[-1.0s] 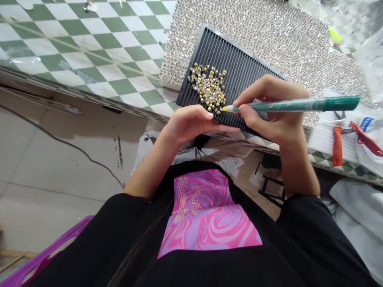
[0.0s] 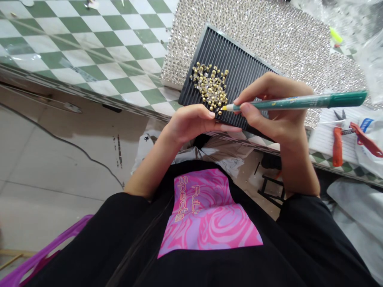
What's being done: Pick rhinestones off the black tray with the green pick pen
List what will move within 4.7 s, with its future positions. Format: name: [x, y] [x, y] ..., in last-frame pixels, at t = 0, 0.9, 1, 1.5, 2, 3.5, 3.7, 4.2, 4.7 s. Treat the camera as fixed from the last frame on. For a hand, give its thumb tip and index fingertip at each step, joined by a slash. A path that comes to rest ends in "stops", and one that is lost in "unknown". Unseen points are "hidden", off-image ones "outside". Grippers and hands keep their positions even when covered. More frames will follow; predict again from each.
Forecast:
green pick pen: [296, 103] [299, 104] [298, 104] [299, 103] [298, 101] [333, 135] stops
left hand: [209, 117]/[233, 112] [209, 116]/[232, 113] [209, 116]/[231, 112] [209, 116]/[229, 110] [210, 117]/[233, 112] [214, 114]/[208, 116] [213, 114]/[214, 112] stops
right hand: [240, 105]/[240, 111] [241, 107]/[241, 112] [241, 107]/[241, 112] [242, 107]/[243, 113] [240, 104]/[241, 110] [304, 122]/[300, 120] [305, 122]/[301, 120] [303, 122]/[299, 120] [302, 122]/[297, 121]

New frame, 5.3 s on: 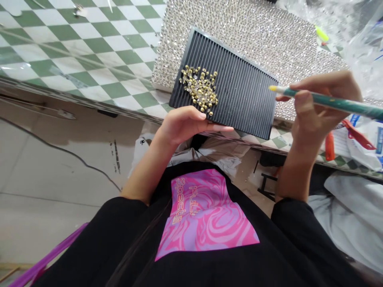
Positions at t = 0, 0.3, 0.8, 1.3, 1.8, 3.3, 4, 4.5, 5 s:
green pick pen: [329, 102] [292, 87] [280, 92] [282, 92] [332, 102] [290, 116] [306, 111] [308, 114] [315, 115]
left hand: [204, 116]/[209, 112] [204, 116]/[225, 108] [204, 117]/[226, 111] [203, 117]/[227, 109] [202, 117]/[205, 117] [203, 117]/[220, 113] [208, 111]/[226, 106] [205, 116]/[223, 110] [207, 112]/[203, 117]
right hand: [295, 94]/[296, 87] [238, 93]/[237, 99] [229, 98]/[229, 103] [230, 99]/[230, 103] [298, 91]/[297, 93] [243, 117]/[240, 117] [260, 109]/[257, 112] [258, 111]/[255, 116] [278, 109]/[277, 108]

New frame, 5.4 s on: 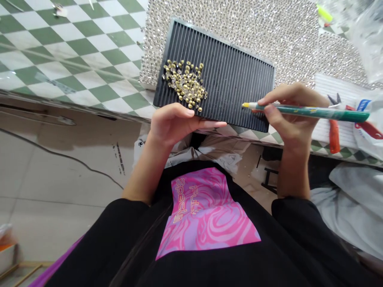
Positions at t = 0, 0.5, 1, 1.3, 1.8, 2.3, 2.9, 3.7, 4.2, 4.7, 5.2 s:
green pick pen: [307, 112] [313, 110] [315, 108] [311, 109] [311, 109] [317, 109] [326, 119] [333, 96] [279, 76] [280, 78] [311, 87]
left hand: [198, 105]/[204, 104] [196, 108]/[202, 107] [197, 110]/[199, 110] [199, 109]/[201, 108] [197, 110]/[198, 111] [193, 113]/[197, 110] [191, 111]/[187, 112] [194, 112]/[191, 111] [195, 114]/[210, 100] [196, 115]/[216, 104] [193, 114]/[190, 111]
right hand: [265, 107]/[262, 105] [266, 104]/[263, 105] [272, 101]/[267, 104] [265, 103]/[263, 107] [267, 105]/[264, 109] [281, 103]/[280, 102] [293, 111]/[290, 109] [309, 90]/[304, 86] [218, 85]/[220, 93] [215, 92]/[222, 97] [295, 70]/[285, 74]

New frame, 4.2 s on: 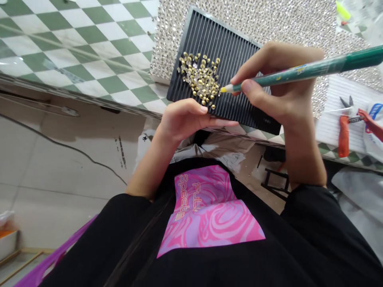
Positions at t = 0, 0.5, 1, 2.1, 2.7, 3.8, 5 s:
black ridged tray of rhinestones: [227, 69] [228, 69] [229, 70] [226, 70] [230, 77] [228, 84] [229, 81]
green pick pen: [303, 73] [303, 76] [334, 86] [329, 124] [325, 121] [269, 66] [286, 45]
left hand: [204, 110]/[222, 96] [205, 111]/[227, 101] [202, 111]/[200, 107] [199, 103]/[198, 92] [205, 108]/[196, 110] [208, 113]/[227, 94] [206, 111]/[226, 100]
right hand: [235, 80]/[235, 89] [230, 87]/[236, 93] [320, 67]/[306, 71] [301, 109]/[296, 108] [302, 109]/[306, 104] [237, 73]/[231, 59] [242, 57]/[240, 70]

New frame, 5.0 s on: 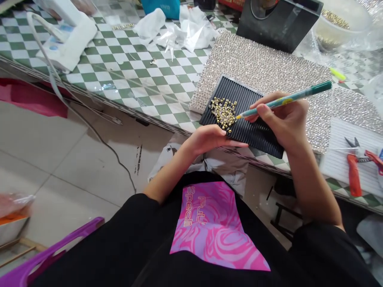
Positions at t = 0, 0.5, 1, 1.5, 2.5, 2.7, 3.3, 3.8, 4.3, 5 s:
black ridged tray of rhinestones: [244, 116] [243, 115] [242, 115] [242, 114] [245, 110] [242, 110] [242, 110] [250, 110] [265, 131] [263, 131]
green pick pen: [284, 100] [284, 101] [287, 101] [287, 101] [368, 161] [378, 163] [375, 164] outside [323, 126] [312, 125]
left hand: [224, 134]/[241, 128] [225, 134]/[238, 132] [225, 133]/[228, 130] [224, 134]/[237, 129] [219, 134]/[216, 132] [216, 134]/[216, 132] [216, 134]/[214, 133] [223, 136]/[223, 134] [244, 150]/[261, 150] [241, 149]/[262, 149]
right hand: [255, 105]/[253, 110] [254, 107]/[253, 110] [254, 106]/[255, 109] [256, 106]/[254, 109] [344, 148]/[337, 148] [355, 148]/[348, 150] [343, 150]/[342, 152] [363, 146]/[354, 145] [287, 126]/[280, 125] [276, 126]/[270, 127]

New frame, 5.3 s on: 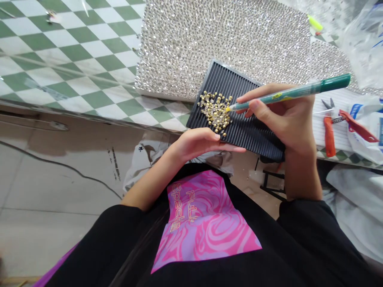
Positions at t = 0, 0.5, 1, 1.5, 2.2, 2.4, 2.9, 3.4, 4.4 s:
black ridged tray of rhinestones: [238, 108] [234, 104] [230, 97] [232, 99] [232, 103] [232, 103] [233, 103] [230, 103] [229, 103]
green pick pen: [288, 94] [348, 91] [350, 128] [347, 127] [347, 130] [346, 129] [353, 101] [278, 82] [273, 83]
left hand: [220, 137]/[240, 133] [213, 137]/[218, 138] [208, 125]/[204, 132] [214, 129]/[209, 131] [214, 135]/[211, 127] [210, 136]/[210, 129] [212, 133]/[224, 129] [212, 132]/[227, 126] [213, 133]/[226, 126]
right hand: [248, 100]/[241, 104] [339, 84]/[326, 89] [330, 117]/[333, 116] [326, 119]/[335, 116] [326, 119]/[321, 117] [326, 119]/[320, 117] [318, 95]/[305, 92] [227, 105]/[235, 93] [226, 103]/[237, 88]

